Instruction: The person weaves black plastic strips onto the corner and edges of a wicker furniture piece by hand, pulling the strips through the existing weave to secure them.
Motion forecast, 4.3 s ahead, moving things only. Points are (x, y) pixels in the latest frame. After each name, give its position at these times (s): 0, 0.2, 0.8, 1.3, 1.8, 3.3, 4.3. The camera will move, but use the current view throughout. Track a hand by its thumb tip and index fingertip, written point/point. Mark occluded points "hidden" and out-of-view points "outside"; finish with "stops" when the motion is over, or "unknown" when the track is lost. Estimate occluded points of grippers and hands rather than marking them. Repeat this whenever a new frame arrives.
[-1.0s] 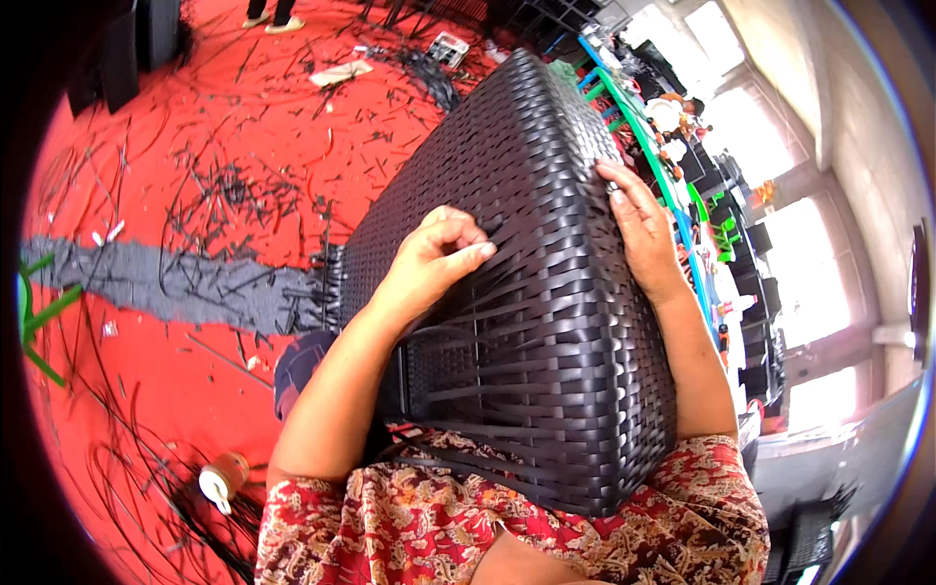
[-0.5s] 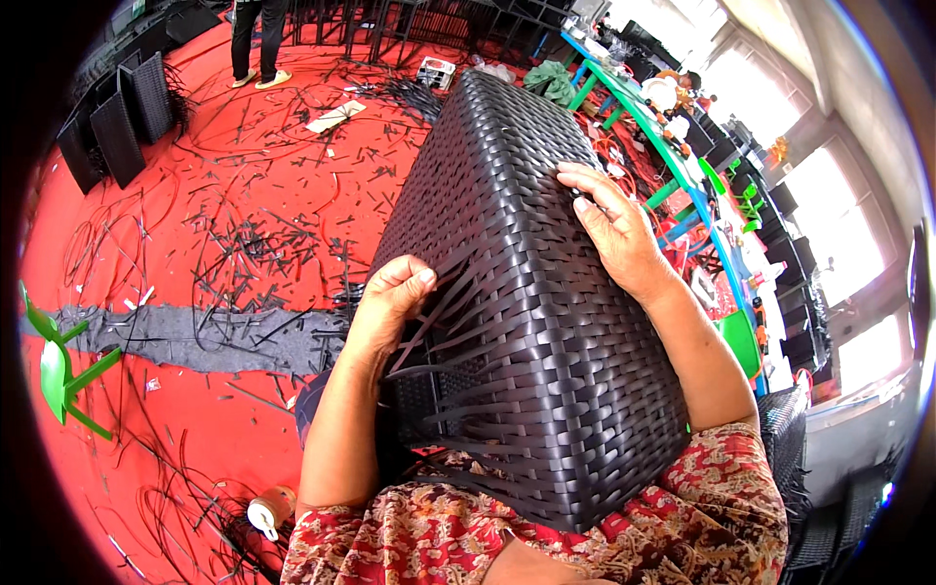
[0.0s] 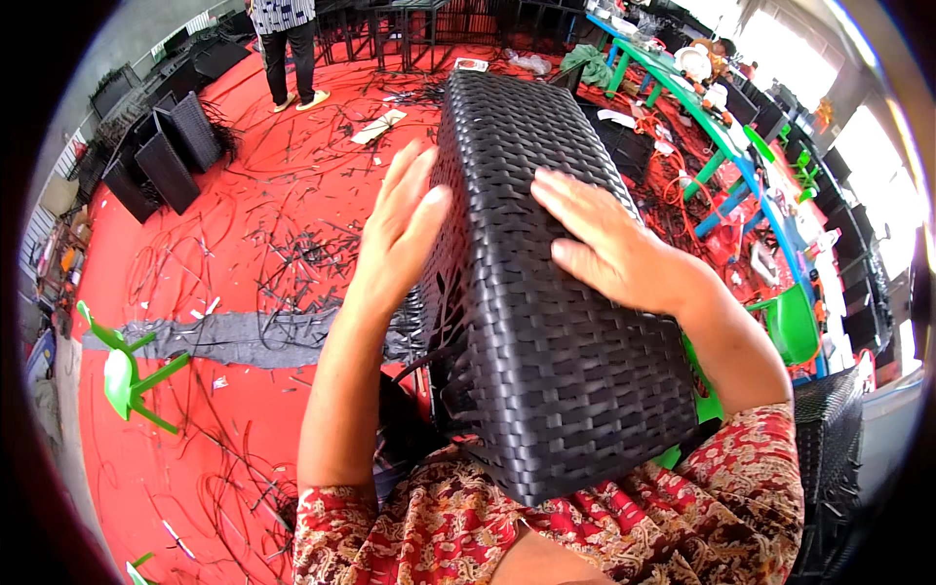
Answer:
black woven wicker furniture piece: (544, 285) (539, 280) (545, 276) (521, 267) (526, 283) (498, 288) (506, 275)
left hand: (441, 200)/(428, 160) (514, 192)/(497, 148) (552, 302)/(550, 223) (594, 432)/(612, 332) (581, 451)/(623, 403) (437, 189)/(411, 139) (509, 268)/(473, 209)
right hand: (557, 261)/(541, 192) (593, 429)/(555, 349) (572, 149)/(565, 105) (472, 140)/(462, 109) (437, 201)/(405, 146) (582, 263)/(585, 196) (559, 286)/(539, 236)

